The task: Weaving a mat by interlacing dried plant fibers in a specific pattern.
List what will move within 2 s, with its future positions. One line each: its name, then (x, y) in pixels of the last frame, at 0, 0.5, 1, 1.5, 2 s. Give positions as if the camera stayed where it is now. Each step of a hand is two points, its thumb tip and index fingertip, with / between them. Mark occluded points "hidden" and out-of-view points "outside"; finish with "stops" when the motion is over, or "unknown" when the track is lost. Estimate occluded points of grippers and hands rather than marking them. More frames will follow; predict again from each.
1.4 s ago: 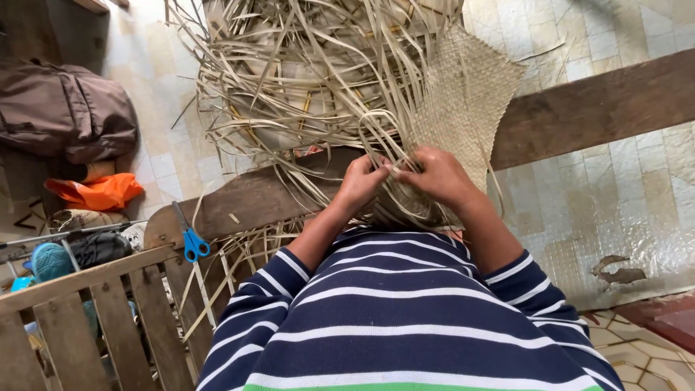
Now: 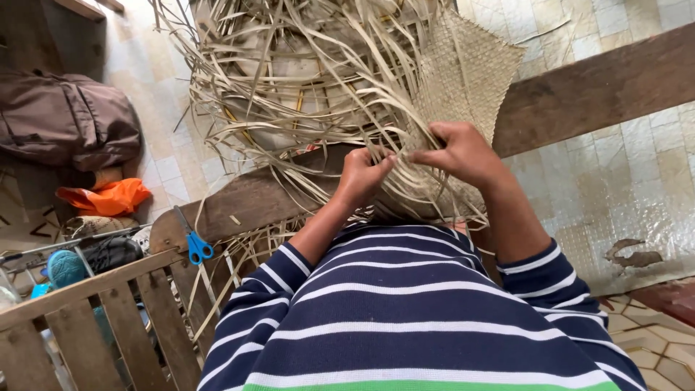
bunch of dried fiber strips: (404, 122) (380, 114) (378, 103) (407, 114) (387, 110)
right hand: (407, 168)/(423, 161) (389, 151)/(388, 150) (387, 147)/(396, 145) (407, 158)/(424, 153) (400, 144)/(403, 148)

